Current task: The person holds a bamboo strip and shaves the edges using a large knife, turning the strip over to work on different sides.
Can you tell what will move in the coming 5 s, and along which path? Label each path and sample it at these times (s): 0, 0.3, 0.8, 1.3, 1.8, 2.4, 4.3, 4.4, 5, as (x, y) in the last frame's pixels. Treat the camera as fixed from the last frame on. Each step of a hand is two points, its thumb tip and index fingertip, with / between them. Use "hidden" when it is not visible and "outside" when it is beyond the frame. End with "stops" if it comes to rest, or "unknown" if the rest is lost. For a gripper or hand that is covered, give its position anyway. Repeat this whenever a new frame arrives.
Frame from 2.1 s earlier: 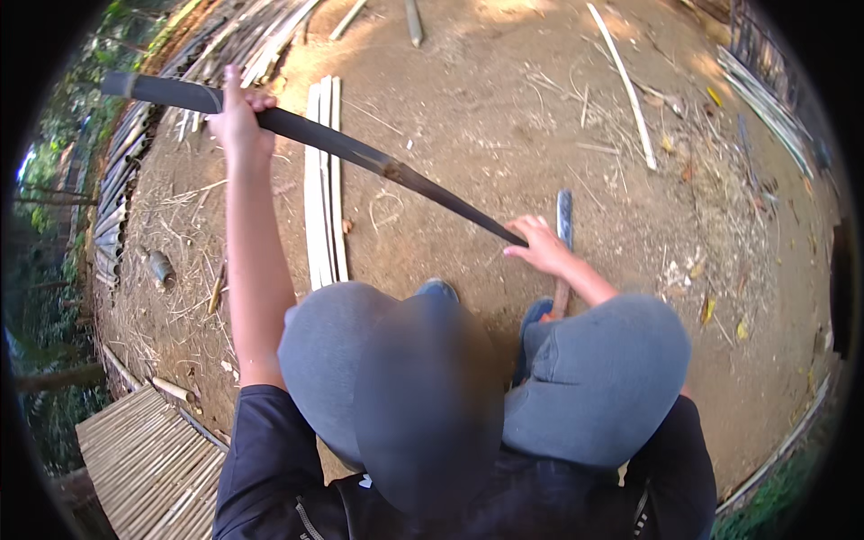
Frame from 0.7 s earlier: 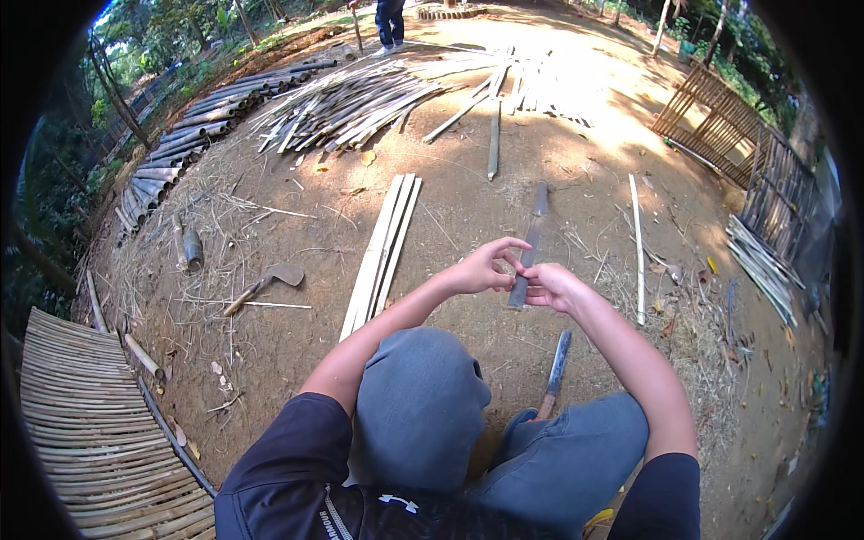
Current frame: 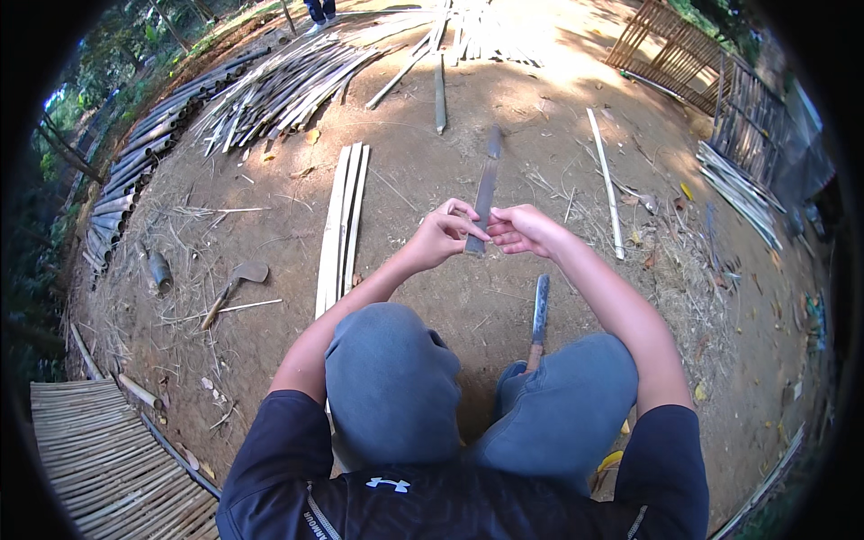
long flat bamboo strip: (486, 186) (494, 188) (480, 175) (424, 178) (416, 146) (428, 147) (429, 139) (428, 140) (418, 141)
large knife with reddish wooden handle: (539, 327) (539, 327) (540, 327) (554, 321) (542, 187) (432, 163) (428, 167) stops
left hand: (480, 249)/(486, 237) (493, 263)/(498, 252) (479, 224)/(481, 212) (438, 177)/(430, 165) (372, 163)/(365, 161) (383, 168)/(376, 166) (347, 160)/(349, 169) (346, 160)/(348, 169) (355, 168)/(352, 176)
right hand: (492, 213)/(489, 226) (551, 314)/(572, 323) (548, 364)/(559, 367) (554, 359)/(561, 362) (553, 240)/(563, 230) (476, 201)/(475, 196) (465, 196)/(463, 192) stops

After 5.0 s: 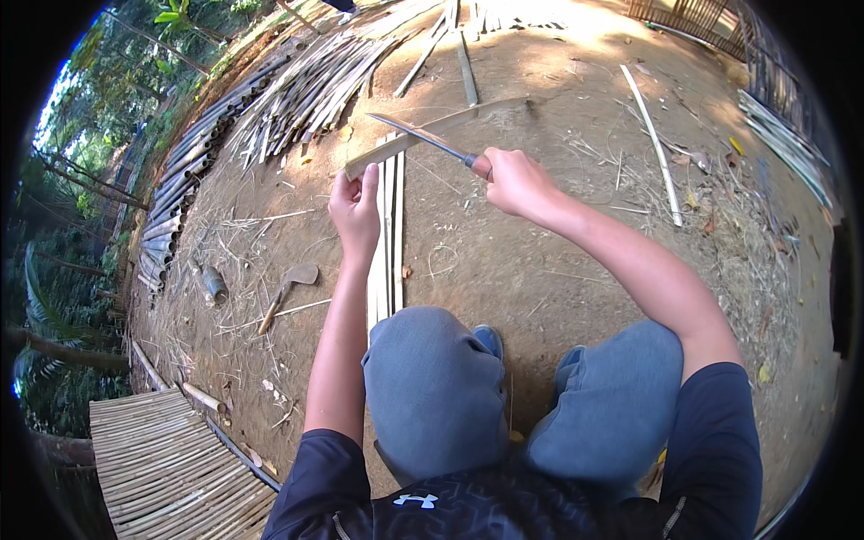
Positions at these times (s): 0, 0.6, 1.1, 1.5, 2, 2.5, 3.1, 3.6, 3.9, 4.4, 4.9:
long flat bamboo strip: (435, 127) (425, 139) (437, 148) (430, 155) (426, 155) (427, 151) (440, 150) (434, 161) (434, 158) (438, 173) (434, 171)
large knife with reddish wooden handle: (445, 148) (436, 158) (456, 160) (443, 168) (426, 185) (458, 150) (449, 168) (436, 182) (415, 200) (439, 196) (417, 220)
left hand: (372, 166)/(372, 174) (361, 174)/(365, 192) (372, 193)/(372, 203) (370, 205)/(374, 217) (362, 204)/(365, 221) (359, 201)/(364, 221) (365, 206)/(371, 217) (363, 221)/(370, 232) (361, 219)/(368, 236) (372, 245)/(376, 247) (365, 240)/(372, 250)
right hand: (495, 178)/(495, 174) (494, 190)/(487, 178) (485, 189)/(483, 186) (483, 199)/(483, 199) (484, 195)/(482, 193) (509, 182)/(505, 178) (491, 188)/(489, 185) (467, 195)/(474, 196) (463, 217)/(464, 213) (470, 210)/(478, 211) (465, 227)/(468, 223)

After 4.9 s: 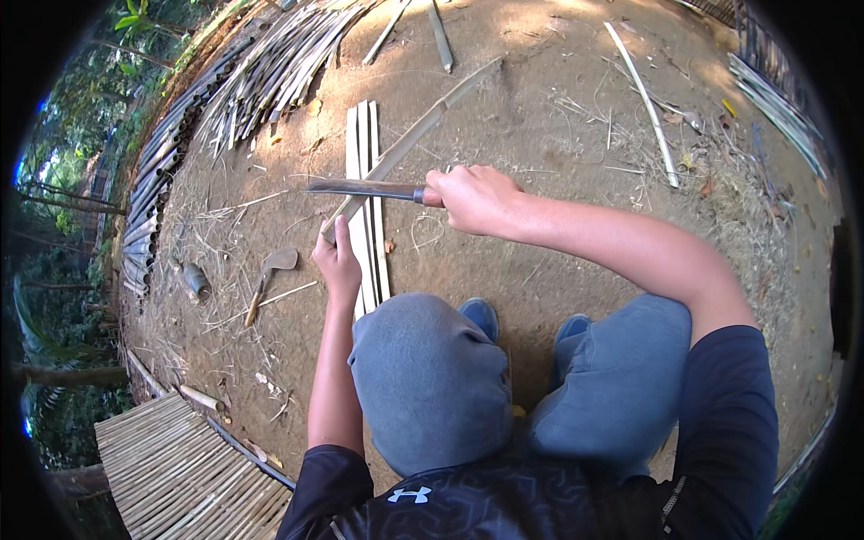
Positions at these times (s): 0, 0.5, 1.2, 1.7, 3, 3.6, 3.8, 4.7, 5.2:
large knife with reddish wooden handle: (396, 192) (421, 167) (395, 196) (428, 160) (411, 187) (442, 152) (438, 158) (446, 133) (458, 130)
left hand: (340, 219)/(349, 228) (351, 231)/(358, 237) (345, 221)/(353, 228) (354, 232)/(360, 237) (345, 228)/(356, 234) (351, 235)/(361, 247) (349, 230)/(360, 244) (338, 217)/(347, 220) (351, 219)/(361, 223)
right hand: (450, 196)/(453, 191) (454, 181)/(461, 184) (446, 203)/(448, 197) (467, 177)/(471, 181) (456, 188)/(460, 182) (470, 164)/(484, 173) (469, 169)/(472, 164) (482, 145)/(489, 140) (483, 137)/(493, 136)

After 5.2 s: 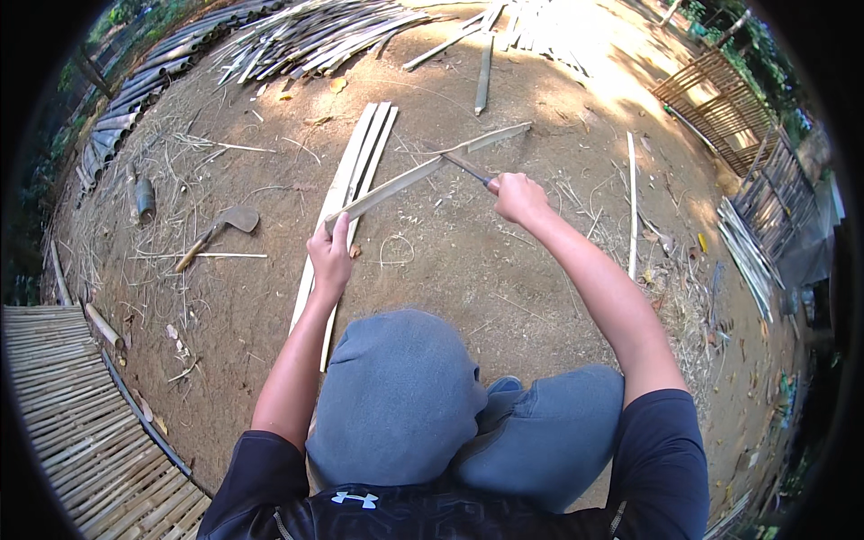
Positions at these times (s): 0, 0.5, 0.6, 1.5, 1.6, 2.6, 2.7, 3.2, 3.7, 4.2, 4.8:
long flat bamboo strip: (427, 167) (429, 166) (434, 155) (658, 134) (673, 148) (658, 159) (643, 143) (656, 140) (648, 137) (667, 150) (648, 136)
large knife with reddish wooden handle: (475, 174) (475, 174) (481, 168) (632, 187) (634, 197) (618, 184) (604, 167) (616, 163) (596, 176) (608, 182) (597, 166)
thin bamboo shaving: hidden (446, 144) (446, 144) (658, 85) (667, 97) (650, 98) (634, 76) (646, 82) (629, 76) (643, 86) (666, 105)
left hand: (348, 212)/(353, 220) (345, 213)/(349, 217) (342, 196)/(347, 200) unknown
right hand: (496, 190)/(503, 193) (492, 195)/(498, 206) (497, 189)/(503, 198) (620, 249)/(633, 250) (618, 255)/(631, 255) (604, 220)/(606, 226) (592, 219)/(594, 222) (602, 225)/(607, 226) (587, 221)/(587, 232) (592, 231)/(598, 234) (579, 220)/(586, 227)

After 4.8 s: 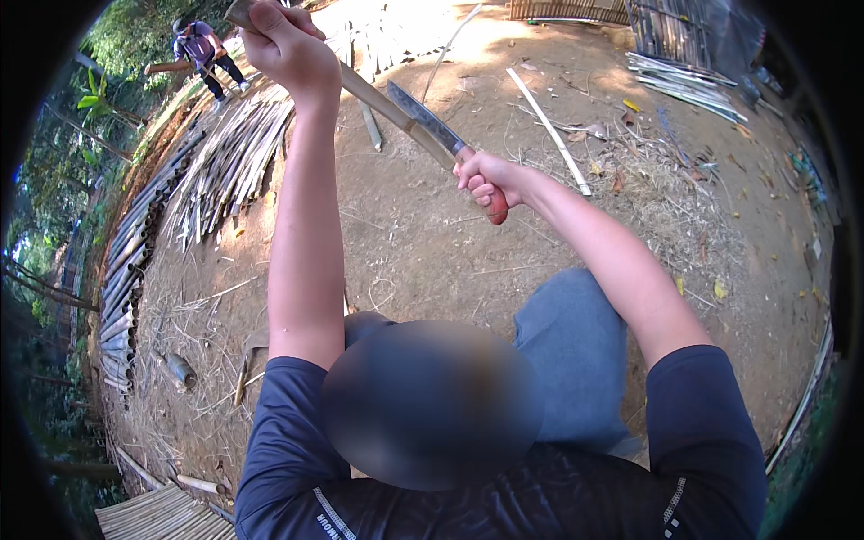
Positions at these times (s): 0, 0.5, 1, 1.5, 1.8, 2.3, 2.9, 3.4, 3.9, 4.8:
long flat bamboo strip: (391, 112) (382, 99) (345, 118) (355, 126) (360, 126) (359, 128) (350, 136) (353, 132) (366, 137) (391, 146)
large knife with reddish wooden handle: (443, 135) (437, 137) (427, 145) (429, 156) (440, 154) (449, 167) (402, 168) (459, 170) (497, 198) (465, 197)
thin bamboo shaving: (444, 51) (396, 57) (401, 58) (353, 90) (432, 79) (408, 99) (349, 97) (468, 97) (451, 93) (413, 108)
left hand: (253, 4)/(285, 8) (243, 4)/(274, 5) (181, 72)/(214, 69) (162, 95)/(196, 86) (159, 104)/(195, 92) (157, 104)/(193, 94) (159, 108)/(186, 101) (167, 105)/(186, 100) unknown
right hand: (462, 181)/(470, 182) (453, 167)/(461, 170) (450, 184)/(450, 181) (449, 182)/(452, 182) (452, 187)/(455, 186) (460, 188)/(465, 192) (437, 197)/(437, 194) (466, 195)/(470, 196) (516, 229)/(524, 223) (489, 238)/(493, 232)

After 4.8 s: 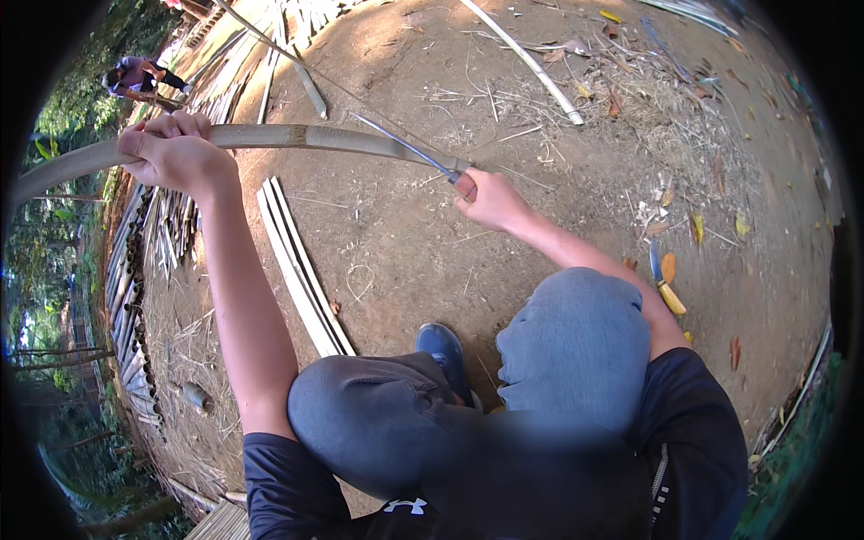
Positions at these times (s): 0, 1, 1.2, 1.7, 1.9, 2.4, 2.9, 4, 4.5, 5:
long flat bamboo strip: (290, 136) (285, 146) (287, 141) (290, 139) (288, 142) (286, 144) (280, 155) (281, 157) (278, 161) (298, 142)
large knife with reddish wooden handle: (425, 157) (438, 175) (492, 179) (488, 175) (475, 179) (499, 184) (522, 168) (511, 242) stops
thin bamboo shaving: (317, 72) (357, 84) (373, 82) (543, 78) (490, 79) (350, 191) (350, 191) (342, 183) (408, 103) (619, 75)
left hand: (117, 142)/(146, 132) (123, 149)/(139, 147) (123, 150)/(144, 147) (130, 143)/(141, 146) (120, 153)/(140, 151) (119, 160)/(138, 155) (120, 160)/(144, 159) (135, 153)/(142, 162) (135, 158)/(140, 164) (145, 134)/(152, 141)
right hand: (466, 202)/(469, 193) (478, 201)/(483, 202) (506, 203)/(512, 209) (493, 210)/(500, 210) (493, 212)/(498, 213) (506, 217)/(512, 214) (528, 196)/(536, 199) (419, 139)/(411, 128) (468, 103)/(468, 99) (666, 155)/(677, 149)

